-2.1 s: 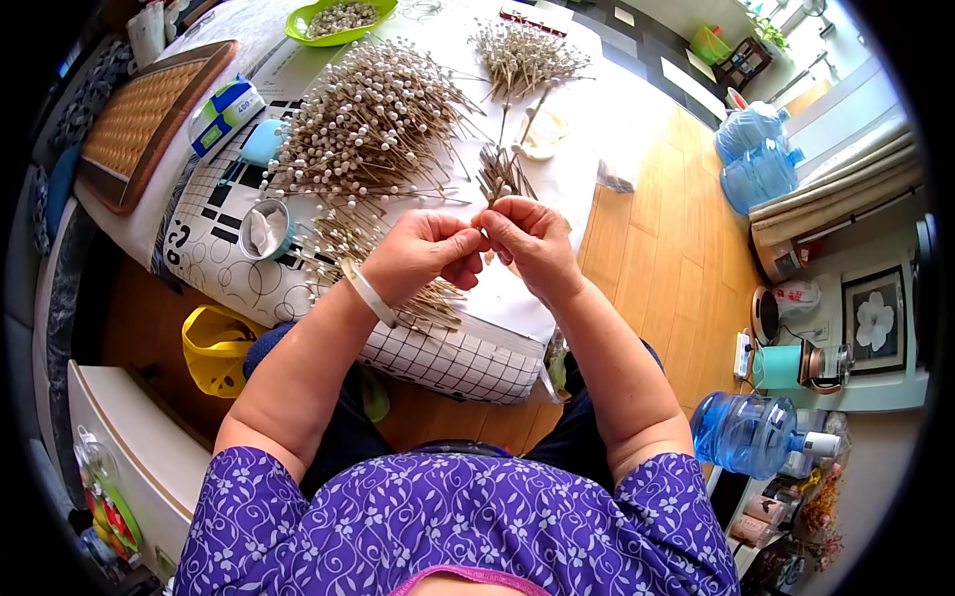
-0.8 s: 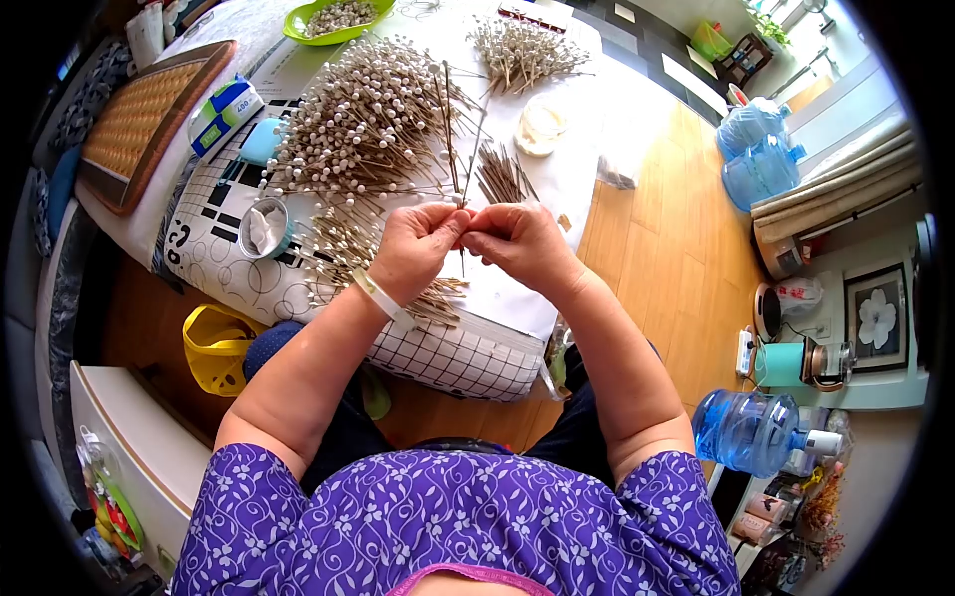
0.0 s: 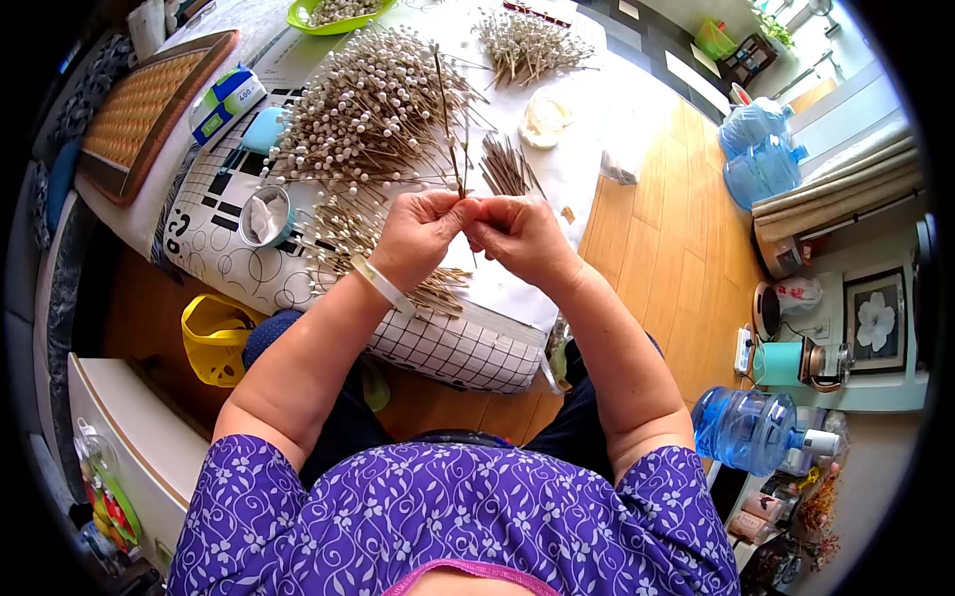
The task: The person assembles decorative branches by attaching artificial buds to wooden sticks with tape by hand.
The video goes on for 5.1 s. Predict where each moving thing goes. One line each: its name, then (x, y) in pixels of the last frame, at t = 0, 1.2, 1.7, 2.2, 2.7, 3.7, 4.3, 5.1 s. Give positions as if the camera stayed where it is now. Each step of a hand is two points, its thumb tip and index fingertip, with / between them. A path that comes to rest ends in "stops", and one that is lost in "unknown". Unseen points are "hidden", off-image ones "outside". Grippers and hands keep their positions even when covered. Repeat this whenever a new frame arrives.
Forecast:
taped branch with white buds: (455, 149) (458, 139) (466, 138) (486, 136) (494, 133) (544, 136) (543, 140) (523, 178)
strip of tan tape: hidden hidden hidden hidden (478, 226) (508, 250) (503, 248) (512, 293)
left hand: (477, 206)/(486, 209) (470, 208)/(473, 215) (474, 205)/(477, 209) (472, 205)/(481, 207) (468, 203)/(476, 211) (493, 223)/(496, 228) (480, 211)/(482, 207) (483, 269)/(491, 267)
right hand: (468, 226)/(467, 231) (469, 232)/(467, 242) (472, 229)/(471, 233) (477, 218)/(472, 226) (485, 215)/(480, 218) (492, 188)/(503, 203) (490, 184)/(496, 199) (484, 175)/(469, 173)

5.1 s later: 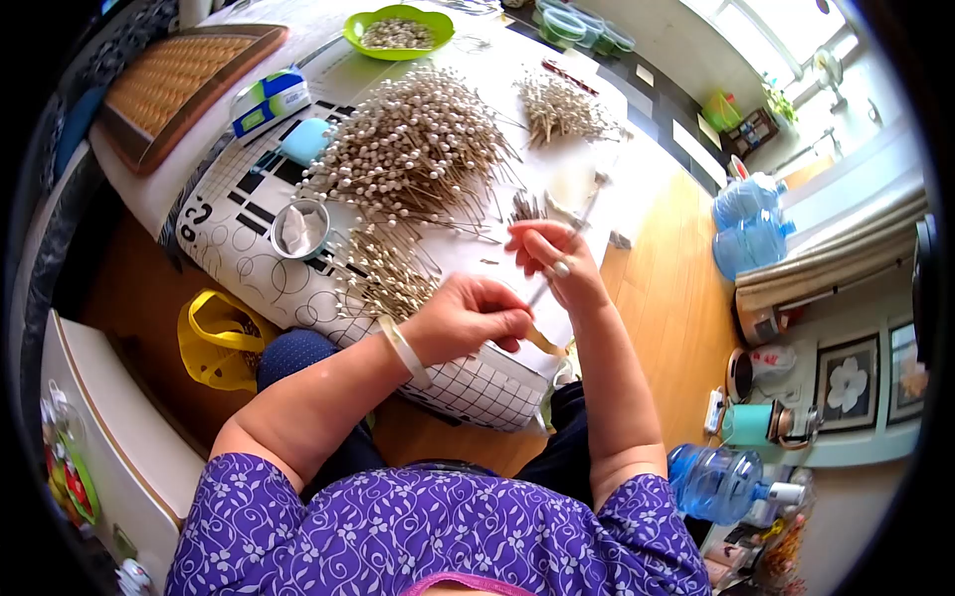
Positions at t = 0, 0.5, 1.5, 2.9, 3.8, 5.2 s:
taped branch with white buds: (569, 247) (585, 206) (596, 219) (645, 385) (644, 384) (637, 443)
bunch of thin bud stems: hidden hidden hidden (429, 267) (434, 267) (523, 300)
left hand: (523, 320)/(529, 319) (522, 315)/(527, 316) (525, 322)/(531, 323) (548, 432)/(549, 430) (549, 429)/(549, 427) (544, 459)/(545, 454)
right hand: (529, 236)/(513, 231) (409, 166)/(411, 163) (426, 162)/(434, 160) (459, 297)/(464, 294) (469, 304)/(473, 303) (521, 337)/(528, 344)

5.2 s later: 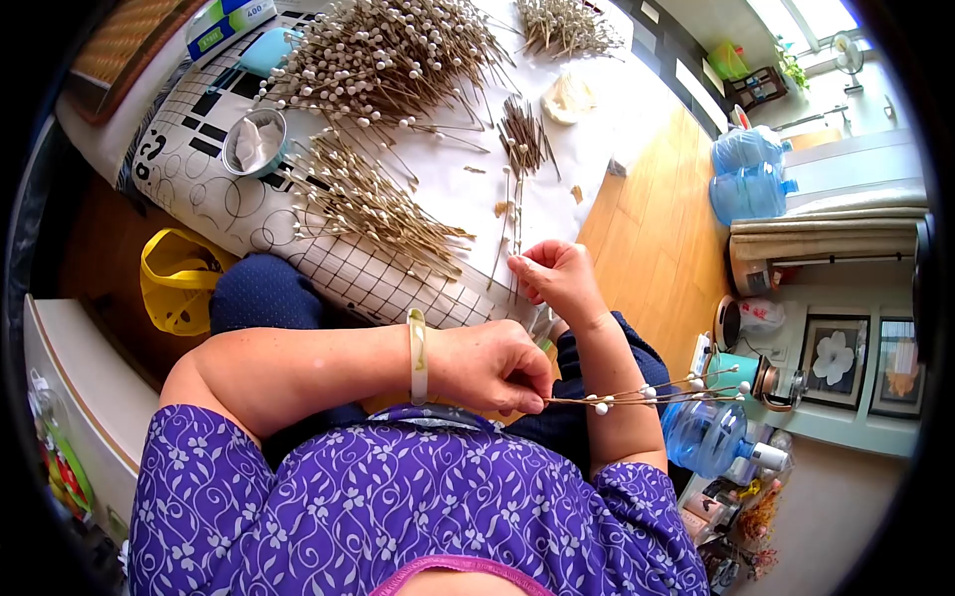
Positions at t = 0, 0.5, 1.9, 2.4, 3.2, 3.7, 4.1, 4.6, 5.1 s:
taped branch with white buds: (648, 396) (648, 396) (622, 276) (614, 301) (624, 236) (622, 286) (616, 303) (622, 272) (629, 248)
bunch of thin bud stems: (515, 216) (511, 213) (557, 158) (554, 159) (573, 147) (594, 183) (593, 191) (582, 159) (573, 142)
left hand: (538, 410)/(539, 403) (534, 409)/(537, 401) (514, 270)/(514, 267) (499, 282)/(504, 276) (519, 258)/(522, 255) (521, 273)/(523, 271) (515, 274)/(515, 274) (519, 257)/(520, 256) (519, 245)/(527, 244)
right hand: (512, 258)/(519, 267) (497, 261)/(519, 263) (524, 222)/(513, 222) (530, 218)/(527, 230) (524, 216)/(521, 224) (630, 166)/(607, 163) (622, 165)/(598, 172) (586, 184)/(572, 178) (574, 173)/(552, 188)

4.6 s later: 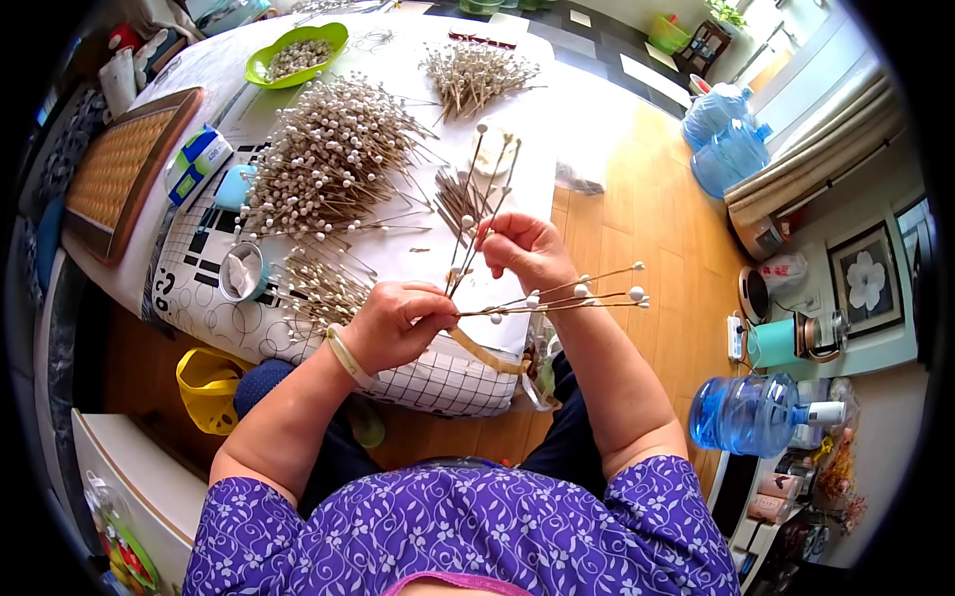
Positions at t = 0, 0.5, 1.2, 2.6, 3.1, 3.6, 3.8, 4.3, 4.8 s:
taped branch with white buds: (552, 302) (546, 280) (549, 273) (553, 287) (553, 283) (552, 276) (556, 281) (552, 278) (528, 238)
bunch of thin bud stems: (477, 216) (463, 205) (460, 205) (476, 222) (472, 212) (476, 206) (474, 206) (478, 204) (445, 200)
left hand: (450, 319)/(450, 318) (444, 310)/(449, 307) (445, 309)/(447, 308) (451, 316)/(451, 315) (448, 315)/(448, 315) (449, 314)/(453, 313) (451, 314)/(456, 312) (450, 315)/(453, 314) (440, 301)/(442, 298)
right hand: (486, 237)/(478, 235) (474, 232)/(463, 250) (466, 233)/(456, 248) (464, 229)/(448, 242) (455, 232)/(452, 243) (462, 224)/(458, 226) (462, 223)/(455, 227) (462, 222)/(458, 226) (460, 257)/(432, 243)

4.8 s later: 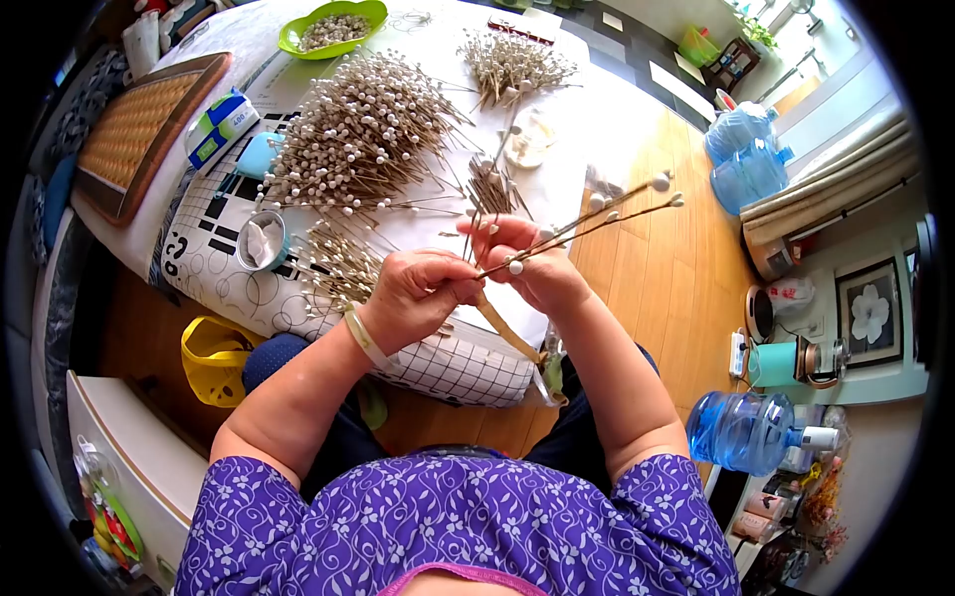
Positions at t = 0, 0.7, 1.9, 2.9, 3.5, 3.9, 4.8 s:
bunch of thin bud stems: (491, 186) (505, 170) (509, 172) (511, 173) (510, 174) (499, 177) (508, 169)
right hand: (502, 246)/(472, 228) (483, 250)/(479, 258) (487, 245)/(490, 240) (494, 236)/(491, 237) (494, 236)/(493, 244) (484, 249)/(485, 256) (494, 241)/(481, 236)

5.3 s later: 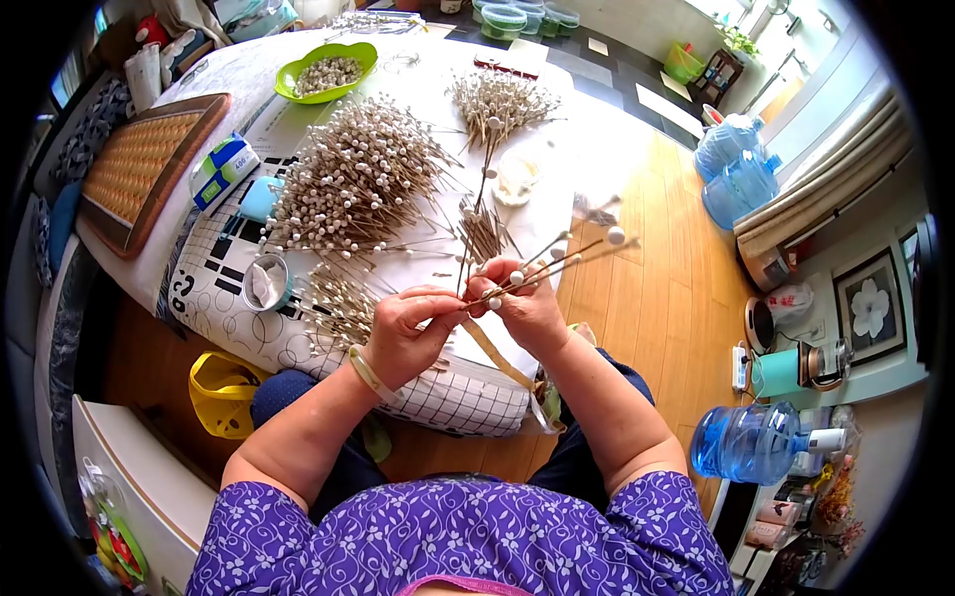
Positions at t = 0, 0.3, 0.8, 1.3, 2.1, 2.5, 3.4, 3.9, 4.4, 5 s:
taped branch with white buds: (549, 268) (549, 272) (549, 279) (483, 221) (497, 240) (516, 243) (518, 244) (514, 244) (512, 247) (506, 246)
bunch of thin bud stems: (480, 212) (492, 219) (493, 217) (547, 230) (486, 215) (494, 229) (490, 224) (493, 226) stops
right hand: (479, 286)/(477, 279) (473, 286)/(482, 285) (467, 296)/(462, 290) (505, 269)/(505, 273) (464, 286)/(465, 286) (490, 260)/(489, 264) (486, 264)/(486, 270) (484, 264)/(481, 266) stops

